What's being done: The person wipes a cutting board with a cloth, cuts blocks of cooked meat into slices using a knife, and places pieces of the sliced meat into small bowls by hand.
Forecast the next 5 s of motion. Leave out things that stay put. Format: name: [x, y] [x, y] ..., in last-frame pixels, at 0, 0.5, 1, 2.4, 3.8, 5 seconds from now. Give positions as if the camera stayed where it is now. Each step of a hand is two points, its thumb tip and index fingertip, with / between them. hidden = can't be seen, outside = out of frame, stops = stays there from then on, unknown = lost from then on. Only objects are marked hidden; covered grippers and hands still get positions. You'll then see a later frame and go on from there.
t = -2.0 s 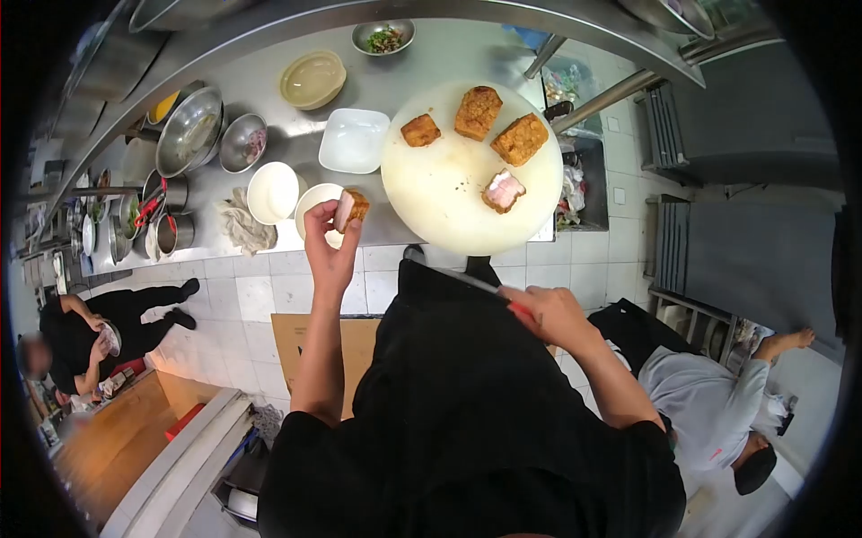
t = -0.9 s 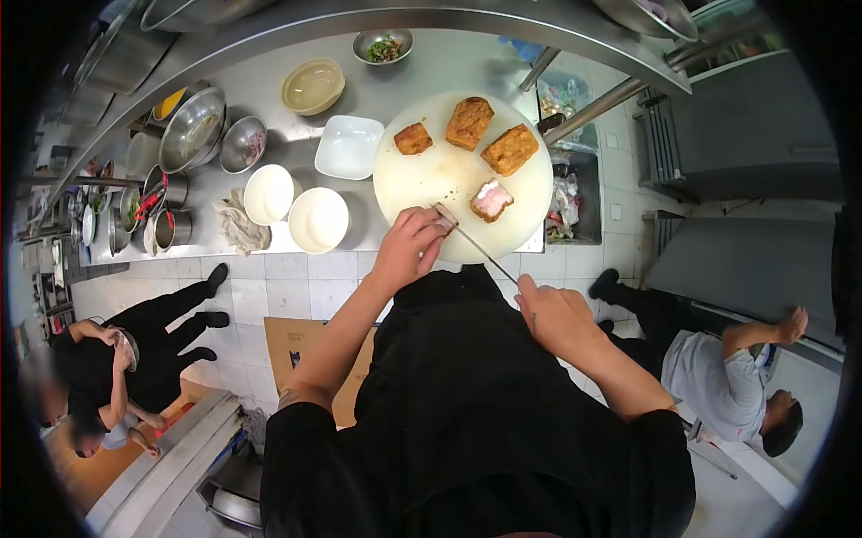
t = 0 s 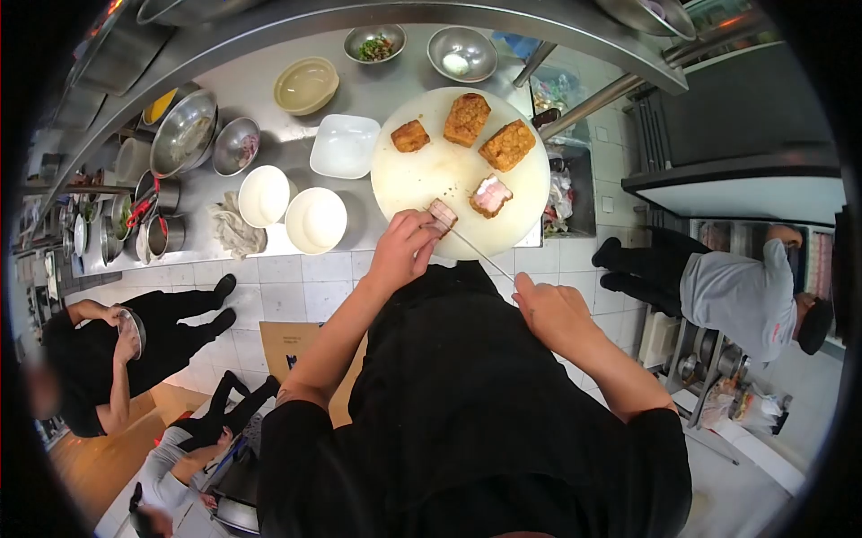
red-handled knife: [485, 257] [441, 220] [475, 255] [460, 201] [575, 246] [469, 243]
pink pork slice: [440, 217] [441, 215] [438, 216] [436, 219] [442, 194] [452, 177]
small browned pork end piece: [409, 136] [409, 136] [409, 136] [409, 136] [409, 136] [418, 202]
left hand: [431, 240]/[437, 233] [431, 241]/[438, 234] [431, 242]/[433, 235] [429, 247]/[432, 226] [428, 207]/[456, 177] [410, 223]/[417, 209]
right hand: [514, 295]/[524, 288] [473, 260]/[482, 252] [509, 295]/[519, 287] [479, 252]/[487, 248] [561, 293]/[566, 296] [500, 283]/[506, 276]

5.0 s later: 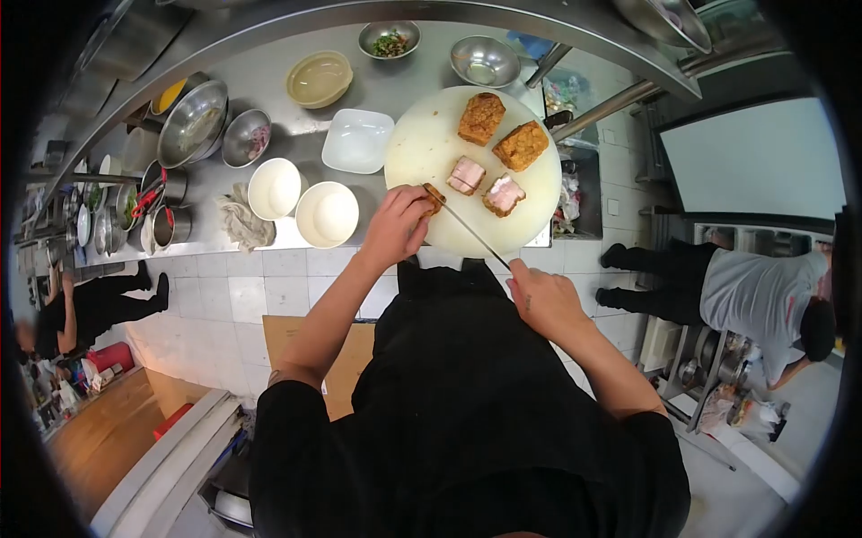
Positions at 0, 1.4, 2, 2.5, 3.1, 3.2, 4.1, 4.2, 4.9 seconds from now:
red-handled knife: [482, 241] [472, 240] [440, 198] [469, 247] [429, 206] [438, 208] [562, 233] [561, 221] [569, 205]
left hand: [423, 220]/[431, 206] [416, 222]/[425, 213] [412, 224]/[415, 214] [414, 221]/[417, 214] [414, 221]/[417, 215] [414, 222]/[416, 214] [397, 228]/[391, 207] [405, 229]/[397, 204] [436, 218]/[407, 167]
right hand: [512, 282]/[518, 275] [498, 283]/[508, 275] [464, 243]/[476, 238] [489, 289]/[502, 284] [451, 249]/[462, 245] [464, 251]/[478, 244] [596, 249]/[595, 239] [592, 236]/[587, 228] [447, 192]/[411, 154]

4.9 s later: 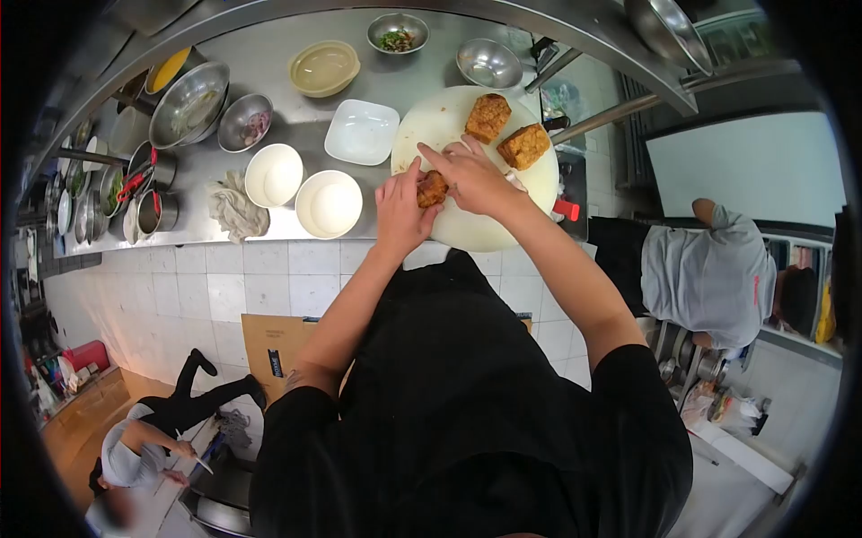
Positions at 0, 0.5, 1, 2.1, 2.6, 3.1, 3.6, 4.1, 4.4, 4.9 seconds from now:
red-handled knife: [562, 208] [562, 208] [562, 208] [562, 208] [562, 208] [562, 208] [562, 208] [562, 208] [562, 208] [608, 210]
pink pork slice: [471, 173] [471, 173] [471, 173] [474, 155] [515, 185] [507, 185] [330, 192] [330, 202] [334, 203] [342, 205]
small browned pork end piece: [431, 188] [428, 193] [451, 160] [474, 169] [517, 193] [507, 193] [337, 206] [331, 208] [335, 212] [344, 218]
pink pork slice: [507, 193] [507, 193] [507, 193] [507, 193] [507, 186] [508, 179] [323, 179] [330, 195] [334, 193] [341, 191]
left hand: [440, 212]/[417, 159] [436, 208]/[406, 171] [456, 177]/[430, 150] [469, 187]/[460, 173] [506, 211]/[506, 194] [497, 218]/[499, 191] [337, 231]/[303, 183] [348, 226]/[331, 198] [363, 173]/[361, 151] [542, 157]/[546, 131]
right hand: [452, 187]/[421, 147] [446, 191]/[418, 161] [472, 162]/[450, 141] [494, 158]/[481, 147] [536, 192]/[524, 174] [525, 209]/[520, 171] [360, 196]/[333, 155] [348, 212]/[336, 186] [576, 191]/[575, 183] [631, 209]/[627, 205]

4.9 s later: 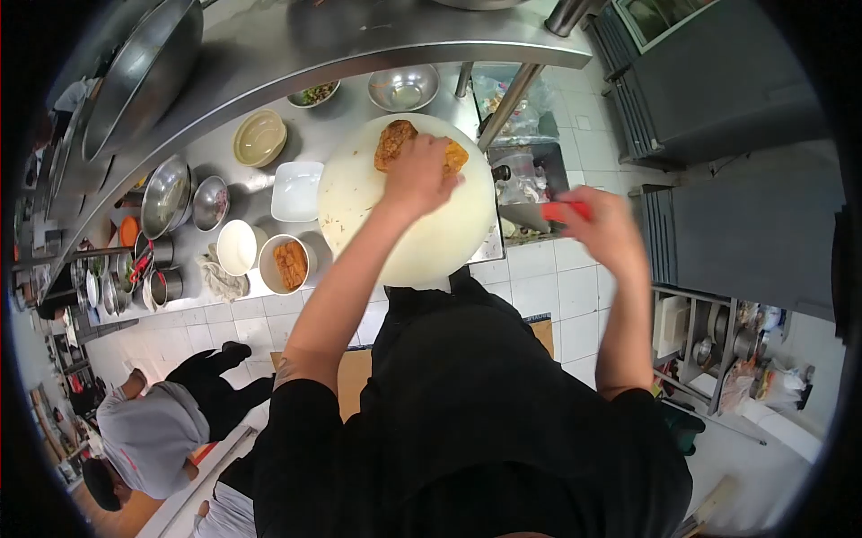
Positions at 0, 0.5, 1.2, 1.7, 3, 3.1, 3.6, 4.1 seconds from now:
red-handled knife: [533, 214] [490, 227] [441, 259] [445, 262] [411, 241] [413, 242] [425, 252] [428, 240]
golden fried pork block: [448, 157] [390, 230] [385, 233] [385, 232] [395, 240] [394, 239] [394, 247] [390, 250]
left hand: [453, 173]/[452, 143] [391, 255]/[384, 226] [385, 246]/[366, 230] [386, 244]/[368, 229] [396, 255]/[377, 240] [398, 252]/[378, 237] [389, 253]/[378, 209] [390, 256]/[370, 211]
right hand: [563, 206]/[562, 201] [538, 269]/[541, 269] [486, 307]/[495, 295] [488, 306]/[503, 298] [439, 276]/[454, 270] [445, 276]/[459, 270] [447, 281]/[463, 275] [463, 273]/[472, 266]

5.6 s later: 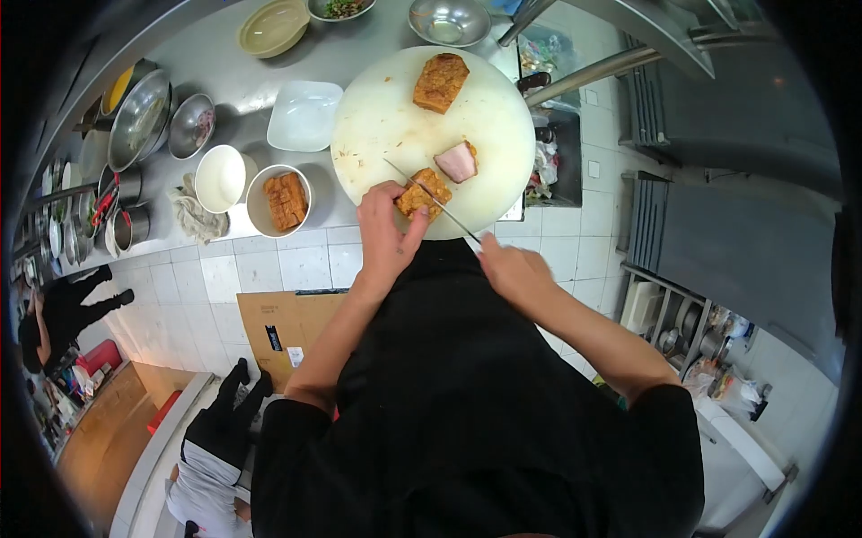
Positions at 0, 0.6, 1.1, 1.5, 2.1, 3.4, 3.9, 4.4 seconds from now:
red-handled knife: [442, 207] [440, 207] [465, 191] [465, 239] [400, 187] [445, 213] [510, 188] [529, 189]
golden fried pork block: [422, 195] [417, 201] [415, 202] [414, 202] [414, 202] [407, 206] [387, 158] [368, 113]
pink pork slice: hidden hidden hidden hidden hidden [423, 178] [420, 179] [393, 180]
left hand: [421, 209]/[404, 192] [420, 214]/[405, 167] [411, 220]/[385, 181] [411, 217]/[391, 197] [415, 216]/[396, 198] [416, 222]/[396, 195] [348, 138]/[381, 122] [378, 199]/[398, 160]
right hand: [481, 257]/[493, 252] [471, 245]/[480, 238] [489, 245]/[499, 236] [510, 296]/[522, 288] [445, 237]/[455, 231] [476, 258]/[490, 248] [522, 240]/[532, 241] [538, 236]/[550, 241]

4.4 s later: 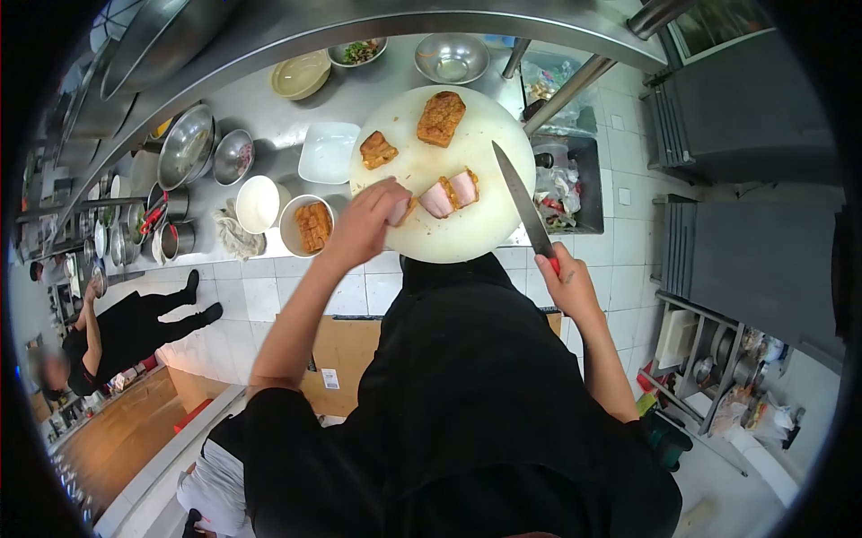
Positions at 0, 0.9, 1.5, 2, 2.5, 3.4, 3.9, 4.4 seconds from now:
red-handled knife: [528, 213] [527, 203] [524, 228] [487, 196] [516, 233] [488, 199] [511, 237] [479, 200]
pink pork slice: [463, 188] [483, 200] [481, 192] stops
left hand: [388, 225]/[402, 190] [469, 212]/[491, 184] [471, 216]/[485, 206] [470, 213]/[481, 206] [468, 216]/[474, 209] [468, 217]/[470, 206] [467, 215]/[469, 208] [464, 214]/[463, 209]
right hand: [538, 258]/[552, 262] [548, 252]/[554, 238] [557, 272]/[563, 266] [522, 239]/[528, 232] [547, 276]/[555, 271] [513, 239]/[525, 231] [545, 281]/[555, 278] [505, 242]/[518, 237]

